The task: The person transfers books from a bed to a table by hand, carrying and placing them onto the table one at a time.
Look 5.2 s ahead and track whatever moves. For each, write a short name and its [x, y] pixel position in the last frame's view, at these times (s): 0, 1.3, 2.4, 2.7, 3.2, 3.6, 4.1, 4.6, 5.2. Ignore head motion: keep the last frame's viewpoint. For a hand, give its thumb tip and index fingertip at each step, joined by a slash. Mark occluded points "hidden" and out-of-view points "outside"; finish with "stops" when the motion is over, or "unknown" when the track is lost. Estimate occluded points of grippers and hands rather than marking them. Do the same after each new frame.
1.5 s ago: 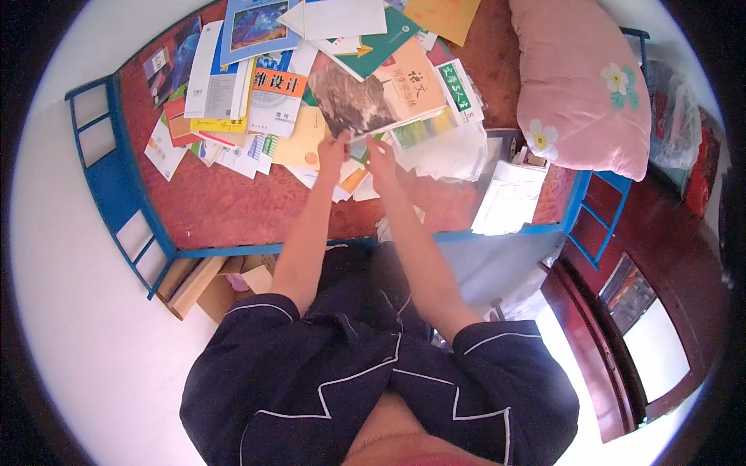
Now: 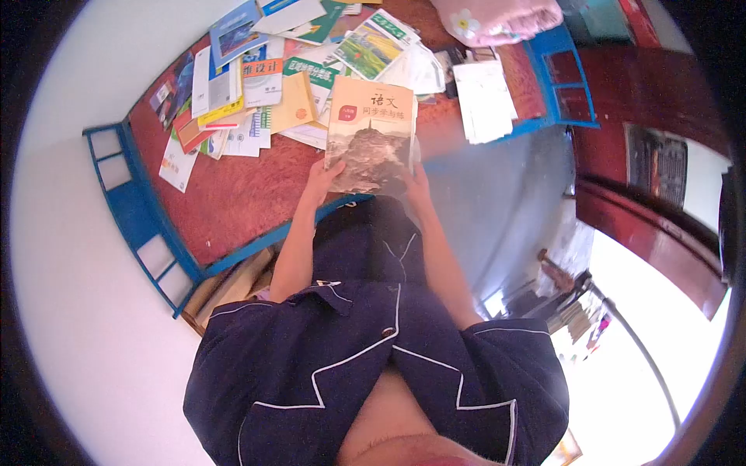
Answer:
peach Chinese textbook with brown landscape cover: [371, 136] [509, 306] [567, 319] [579, 324] [584, 334] [584, 341] stops
left hand: [344, 163]/[346, 159] [502, 303]/[499, 298] [573, 312]/[570, 309] [583, 318]/[581, 314] [592, 324]/[589, 321] [597, 333]/[595, 330] [593, 331]/[593, 328] [585, 348]/[585, 348] [550, 363]/[548, 366]
right hand: [403, 169]/[405, 161] [496, 333]/[496, 331] [557, 335]/[556, 334] [570, 340]/[569, 339] [577, 348]/[575, 347] [578, 349]/[575, 349] [575, 345]/[573, 348] [571, 352]/[569, 355] [547, 358]/[545, 357]

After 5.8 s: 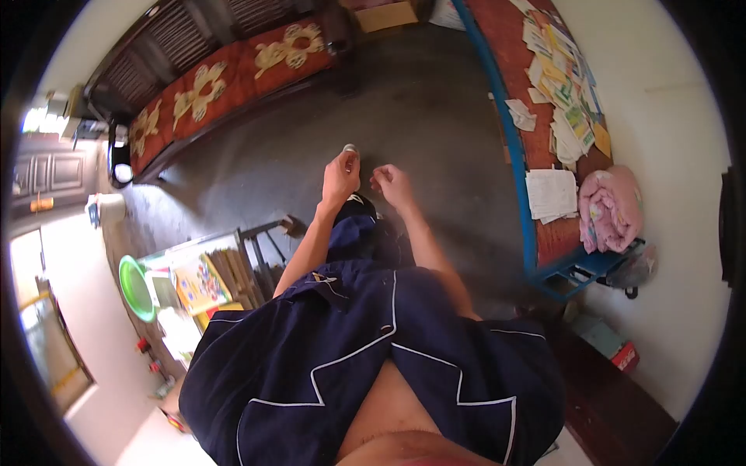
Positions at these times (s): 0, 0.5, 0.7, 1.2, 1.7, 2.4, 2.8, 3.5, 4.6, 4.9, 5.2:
white workbook with green title band: hidden hidden hidden [562, 91] [562, 91] [562, 91] [562, 91] [562, 91] [564, 77] [562, 71] [547, 78]
left hand: [357, 160]/[356, 156] [394, 67]/[394, 68] [415, 62]/[415, 64] [479, 42]/[477, 44] [518, 48]/[516, 50] [550, 51]/[548, 54] [550, 57]/[547, 60] [555, 76]/[552, 78] [547, 55]/[542, 59] [552, 56]/[546, 60] [544, 64]/[538, 65]
right hand: [377, 171]/[375, 173] [411, 80]/[408, 83] [428, 78]/[425, 83] [492, 53]/[486, 56] [526, 63]/[521, 64] [554, 61]/[550, 62] [553, 62]/[549, 63] [556, 83]/[553, 84] [562, 85]/[561, 86] [561, 78]/[560, 81] [538, 80]/[533, 87]

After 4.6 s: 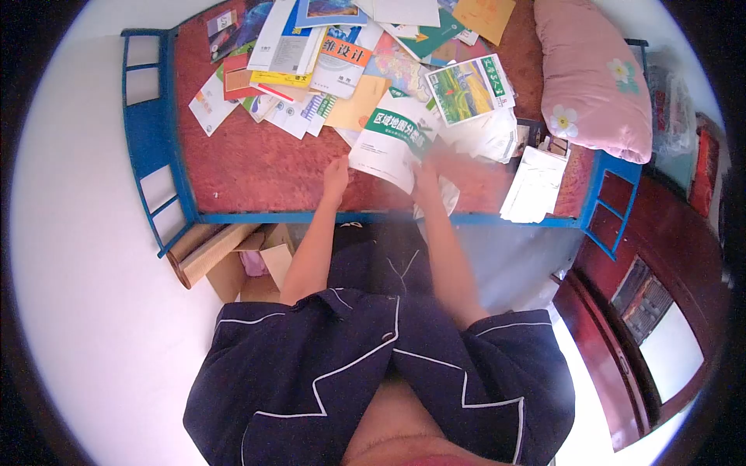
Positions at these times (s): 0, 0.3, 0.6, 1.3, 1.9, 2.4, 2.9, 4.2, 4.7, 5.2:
white workbook with green title band: [394, 140] [397, 183] [416, 237] [432, 332] [437, 371] [462, 389] [478, 399] [486, 392] stops
left hand: [345, 156]/[352, 160] [362, 185]/[367, 190] [388, 229]/[385, 224] [430, 329]/[427, 321] [442, 368]/[439, 362] [469, 383]/[467, 377] [485, 392]/[483, 388] [498, 384]/[498, 381] [496, 387]/[496, 383] [486, 391]/[485, 390]
right hand: [413, 161]/[413, 155] [418, 210]/[419, 203] [422, 265]/[427, 261] [414, 341]/[411, 335] [417, 374]/[416, 370] [446, 395]/[444, 393] [463, 406]/[462, 404] [481, 395]/[481, 393] [479, 389]/[473, 388] [482, 398]/[482, 396]

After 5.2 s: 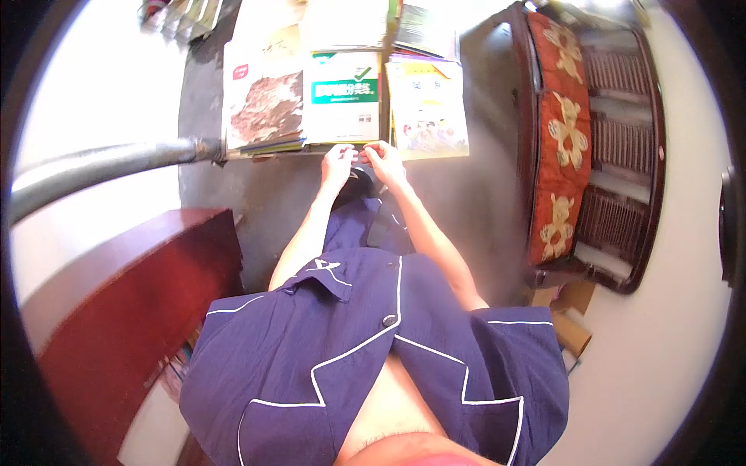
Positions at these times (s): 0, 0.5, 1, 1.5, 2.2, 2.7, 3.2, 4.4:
left hand: [350, 149]/[352, 147] [410, 183]/[412, 186] [448, 304]/[445, 302] [456, 351]/[452, 350] [495, 370]/[491, 368] [506, 384]/[503, 382] [507, 393]/[504, 392] [501, 405]/[499, 402]
right hand: [368, 149]/[366, 149] [426, 210]/[421, 206] [442, 325]/[441, 320] [443, 362]/[443, 357] [483, 383]/[483, 379] [497, 396]/[497, 393] [496, 403]/[496, 401] [493, 403]/[493, 401]

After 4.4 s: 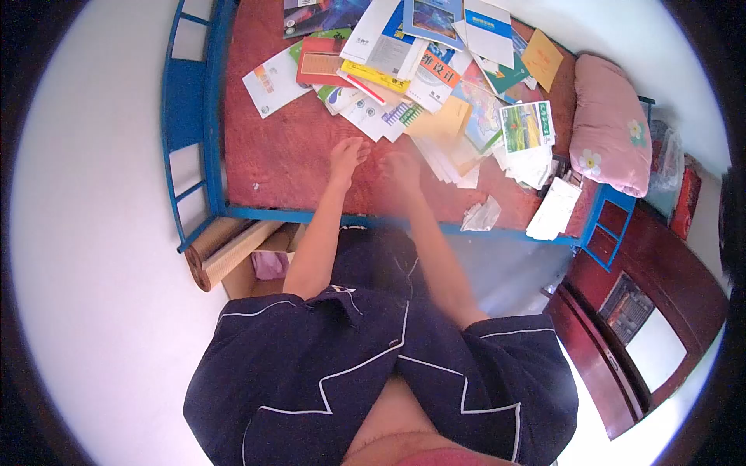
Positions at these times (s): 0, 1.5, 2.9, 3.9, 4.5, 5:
white workbook with orange title band: [437, 75] [419, 116] [449, 214] [479, 338] [499, 358] [498, 376]
small stack of booklets with white and blue top cover: [386, 44] [369, 94] [371, 117] [371, 117] hidden hidden
left hand: [358, 139]/[363, 140] [354, 147]/[356, 152] [413, 210]/[411, 208] [479, 319]/[473, 318] [509, 339]/[505, 336] [510, 362]/[506, 359]
right hand: [389, 154]/[385, 154] [394, 154]/[399, 154] [448, 261]/[441, 256] [457, 351]/[454, 349] [484, 368]/[480, 366] [485, 383]/[482, 382]

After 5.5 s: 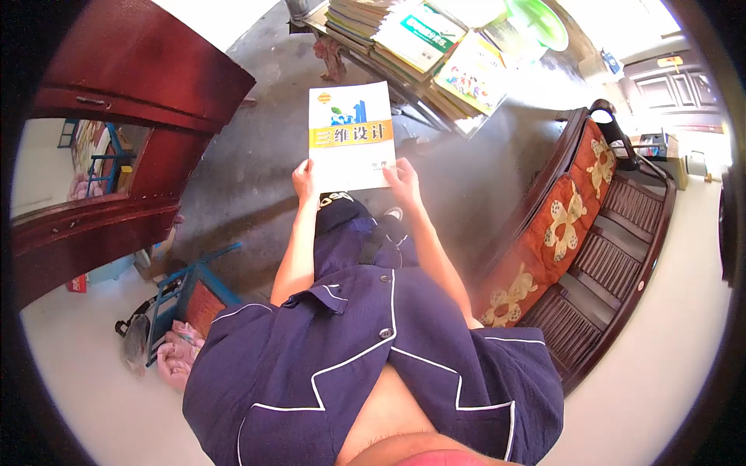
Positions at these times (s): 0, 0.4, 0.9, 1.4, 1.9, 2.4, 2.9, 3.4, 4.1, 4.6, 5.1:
white workbook with orange title band: [351, 136] [334, 42] outside outside outside outside outside outside hidden hidden hidden
left hand: [311, 158]/[317, 161] [290, 61]/[296, 70] [317, 4]/[316, 12] outside outside outside [419, 11]/[430, 10] [410, 160]/[413, 162] [396, 340]/[396, 339] [414, 386]/[412, 383] [405, 424]/[404, 420]
right hand: [385, 167]/[389, 170] [365, 74]/[369, 77] [378, 21]/[382, 24] outside/[409, 3] [395, 3]/[413, 5] [391, 6]/[406, 8] [420, 55]/[426, 56] [386, 192]/[389, 187] [371, 346]/[373, 341] [382, 390]/[385, 385] [380, 415]/[381, 411]

